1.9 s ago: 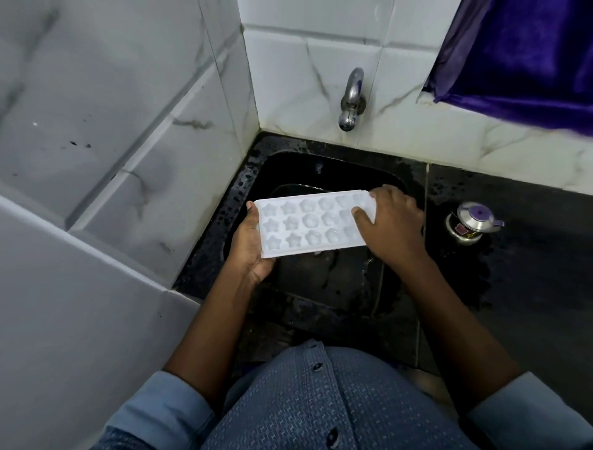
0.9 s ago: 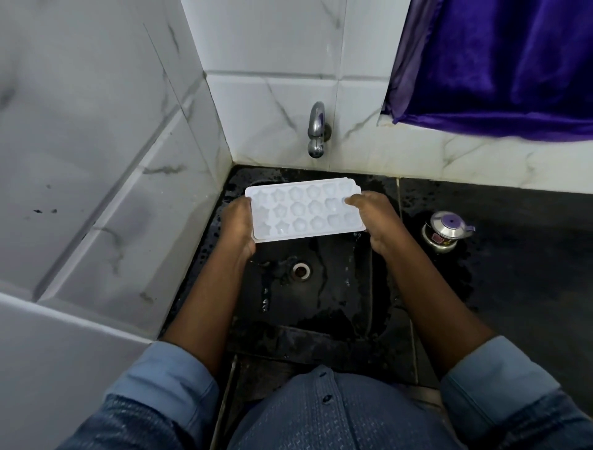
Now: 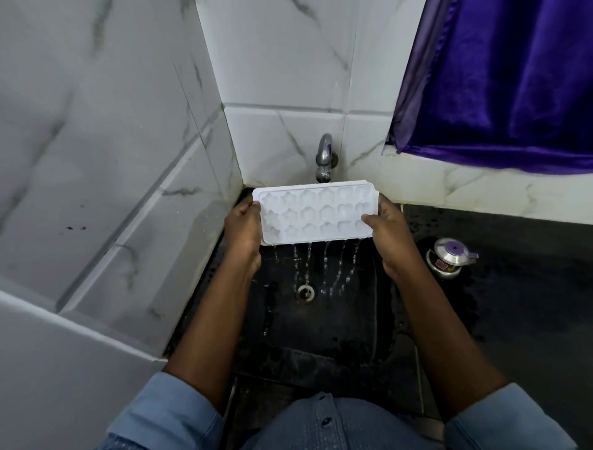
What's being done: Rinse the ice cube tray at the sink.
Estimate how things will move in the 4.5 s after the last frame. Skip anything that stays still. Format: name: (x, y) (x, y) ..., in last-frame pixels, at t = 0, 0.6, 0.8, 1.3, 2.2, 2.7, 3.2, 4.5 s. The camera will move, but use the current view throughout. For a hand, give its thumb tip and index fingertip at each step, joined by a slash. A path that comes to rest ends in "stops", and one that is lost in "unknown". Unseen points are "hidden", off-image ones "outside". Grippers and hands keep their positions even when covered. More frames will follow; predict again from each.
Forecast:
white ice cube tray: (316, 212) (316, 210) (318, 210) (323, 200) (326, 195) (324, 194) (322, 210) (294, 215)
left hand: (259, 207)/(267, 197) (269, 229)/(278, 198) (271, 232)/(278, 201) (272, 224)/(273, 190) (274, 229)/(268, 192) (273, 230)/(258, 179) (268, 221)/(273, 205) (241, 210)/(266, 213)
right hand: (365, 221)/(358, 194) (367, 222)/(361, 196) (371, 222)/(364, 196) (377, 214)/(378, 181) (381, 216)/(396, 186) (386, 227)/(399, 201) (391, 200)/(391, 191) (323, 173)/(325, 175)

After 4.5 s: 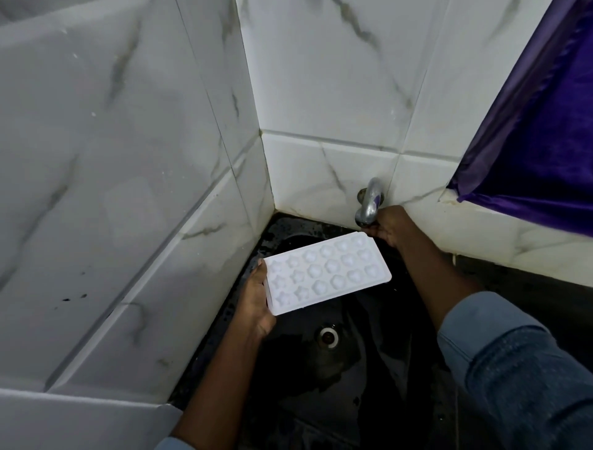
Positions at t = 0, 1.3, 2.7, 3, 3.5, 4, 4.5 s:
white ice cube tray: (324, 272) (335, 279) (338, 279) (356, 276) (372, 272) (375, 268) (380, 274)
left hand: (265, 261)/(293, 265) (280, 264)/(304, 269) (284, 268)/(310, 274) (303, 261)/(325, 269) (320, 257)/(341, 265) (325, 262)/(347, 264) (334, 273)/(347, 269)
right hand: (363, 219)/(365, 219) (388, 250)/(382, 250) (328, 294)/(342, 255) (356, 276)/(373, 247) (339, 298)/(352, 257) (333, 288)/(342, 253) (326, 303)/(331, 267)

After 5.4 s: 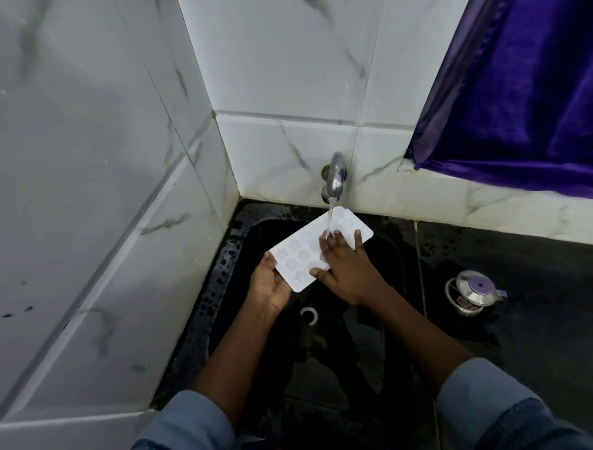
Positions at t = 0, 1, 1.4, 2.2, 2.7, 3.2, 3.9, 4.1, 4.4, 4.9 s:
white ice cube tray: (319, 249) (321, 254) (327, 261) (324, 272) (326, 273) (329, 274) (324, 267) (328, 268) (324, 268) (322, 262)
left hand: (277, 254)/(289, 250) (254, 243)/(281, 248) (301, 254)/(321, 260) (302, 247)/(316, 258) (307, 246)/(319, 260) (304, 251)/(328, 261) (297, 248)/(320, 257) (315, 253)/(317, 258) (309, 268)/(315, 265) (326, 242)/(334, 259)
right hand: (313, 269)/(322, 236) (360, 247)/(356, 248) (355, 280)/(352, 272) (315, 279)/(314, 242) (315, 255)/(320, 226) (309, 259)/(315, 231) (323, 289)/(328, 258) (340, 278)/(344, 267) (345, 277)/(338, 277) (322, 274)/(318, 261)

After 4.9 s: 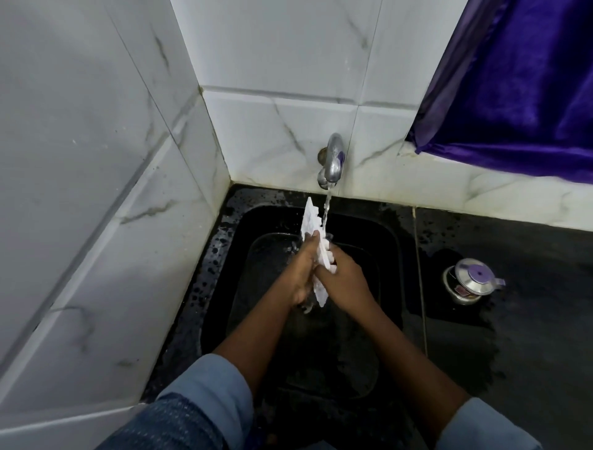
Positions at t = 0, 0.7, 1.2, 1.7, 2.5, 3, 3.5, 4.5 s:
white ice cube tray: (318, 251) (324, 251) (322, 260) (316, 255) (313, 246) (318, 241) (324, 246) (331, 237)
left hand: (322, 230)/(331, 248) (316, 236)/(335, 236) (317, 248)/(337, 244) (305, 237)/(320, 242) (296, 245)/(317, 235) (299, 245)/(323, 234) (300, 230)/(316, 229) (292, 221)/(297, 233)
right hand: (318, 264)/(314, 250) (322, 227)/(327, 203) (314, 253)/(316, 233) (307, 238)/(311, 216) (298, 263)/(307, 230) (296, 269)/(305, 236) (304, 232)/(316, 209) (382, 222)/(367, 234)

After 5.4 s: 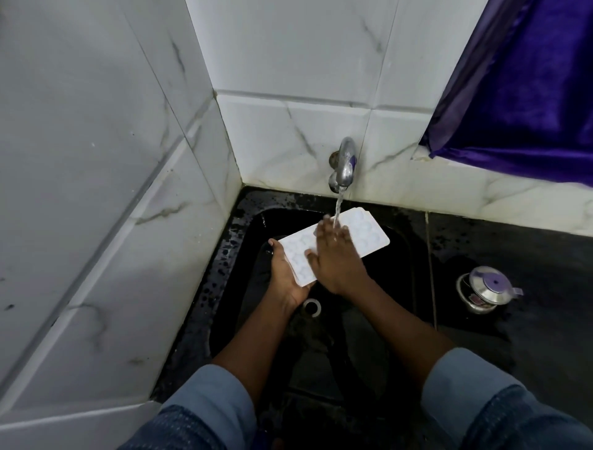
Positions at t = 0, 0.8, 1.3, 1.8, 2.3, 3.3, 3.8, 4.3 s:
white ice cube tray: (332, 245) (332, 247) (333, 248) (330, 248) (328, 247) (318, 250) (328, 245) (326, 254)
left hand: (275, 235)/(317, 238) (270, 244)/(310, 244) (273, 243)/(314, 241) (270, 241)/(311, 241) (267, 240)/(308, 240) (255, 252)/(293, 247) (268, 245)/(312, 251) (263, 253)/(307, 255)
right hand: (308, 249)/(324, 223) (312, 271)/(316, 235) (309, 264)/(311, 230) (310, 266)/(312, 231) (303, 272)/(304, 234) (322, 278)/(322, 244) (301, 300)/(292, 261) (306, 300)/(291, 265)

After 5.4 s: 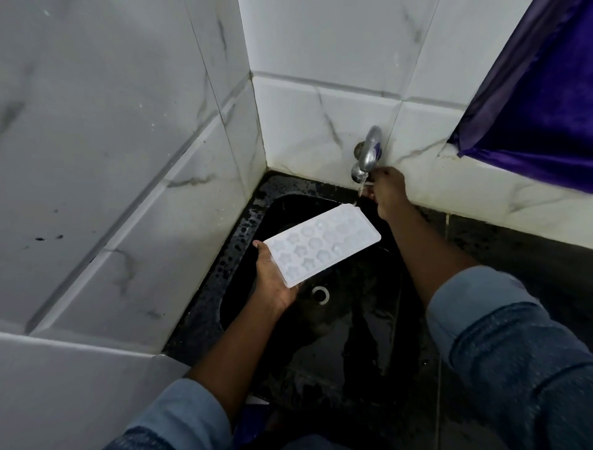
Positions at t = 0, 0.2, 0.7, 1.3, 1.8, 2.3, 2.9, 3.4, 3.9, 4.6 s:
white ice cube tray: (321, 244) (319, 249) (325, 261) (332, 256) (327, 263) (330, 262) (334, 262) (336, 264) (329, 273) (332, 260)
left hand: (257, 240)/(294, 239) (256, 248)/(293, 246) (257, 254)/(301, 248) (269, 252)/(310, 244) (267, 252)/(314, 247) (270, 256)/(312, 251) (276, 248)/(317, 251) (273, 246)/(315, 249) (270, 254)/(310, 257) (272, 243)/(293, 253)
right hand: (370, 169)/(364, 176) (347, 210)/(351, 217) (292, 281)/(299, 241) (282, 257)/(316, 234) (291, 240)/(333, 229) (323, 230)/(367, 227) (301, 256)/(341, 233) (288, 254)/(329, 234) (296, 271)/(330, 248) (382, 239)/(386, 253)

